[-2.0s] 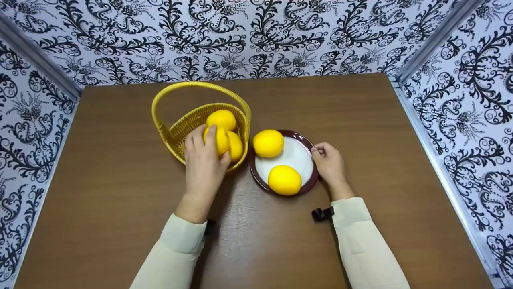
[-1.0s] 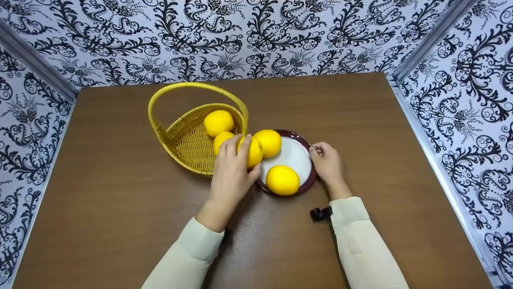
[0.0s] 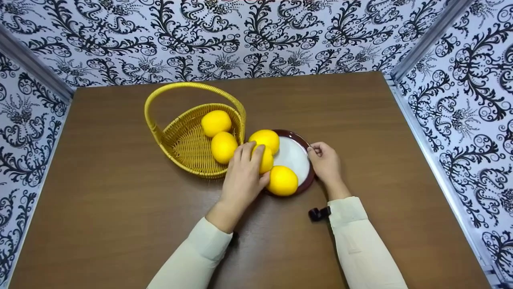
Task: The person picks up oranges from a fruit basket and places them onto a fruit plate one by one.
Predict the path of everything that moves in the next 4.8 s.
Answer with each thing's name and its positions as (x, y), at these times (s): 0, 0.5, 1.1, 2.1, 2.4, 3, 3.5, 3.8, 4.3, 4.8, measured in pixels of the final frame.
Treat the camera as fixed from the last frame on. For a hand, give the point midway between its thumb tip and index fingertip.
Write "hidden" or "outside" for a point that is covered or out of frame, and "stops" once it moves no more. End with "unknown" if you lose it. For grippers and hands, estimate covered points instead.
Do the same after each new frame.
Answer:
left hand: (267, 161) (269, 161) (270, 163) (272, 166) (273, 167) (272, 169) (270, 159) (259, 148) (237, 138) (230, 140)

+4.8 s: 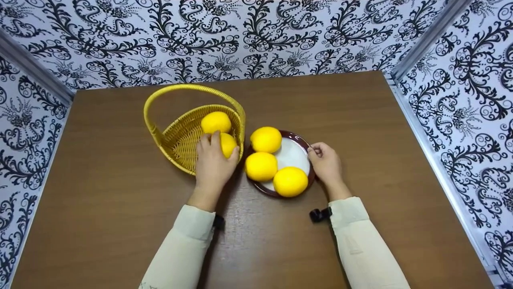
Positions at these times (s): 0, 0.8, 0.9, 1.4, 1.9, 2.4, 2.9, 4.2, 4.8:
orange: (224, 147) (224, 146) (224, 147) (224, 147) (224, 146) (225, 145) (228, 143) (254, 145) (269, 144)
left hand: (229, 142) (230, 144) (231, 144) (230, 145) (230, 145) (231, 144) (234, 141) (261, 145) (276, 145)

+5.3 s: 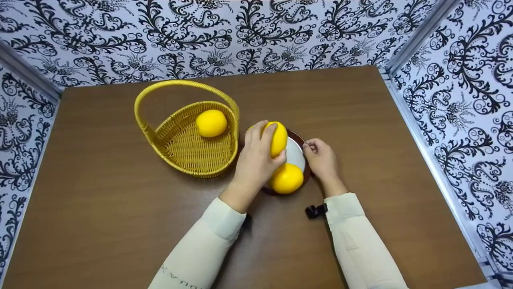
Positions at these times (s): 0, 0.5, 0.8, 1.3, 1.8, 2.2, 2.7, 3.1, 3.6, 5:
orange: (273, 140) (281, 140) (285, 143) (287, 144) (287, 145) (288, 146) stops
left hand: (281, 140) (291, 141) (295, 144) (299, 146) (301, 147) (301, 146) (299, 145) (289, 138) (268, 135) (223, 117)

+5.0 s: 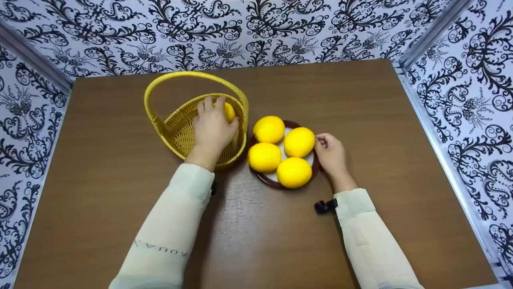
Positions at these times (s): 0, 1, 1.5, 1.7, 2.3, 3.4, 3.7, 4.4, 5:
orange: (220, 113) (221, 111) (220, 111) (220, 111) (218, 116) (228, 126) (234, 130) (260, 134) (278, 135)
left hand: (232, 110) (231, 110) (229, 111) (229, 111) (227, 117) (237, 125) (241, 129) (268, 135) (286, 137)

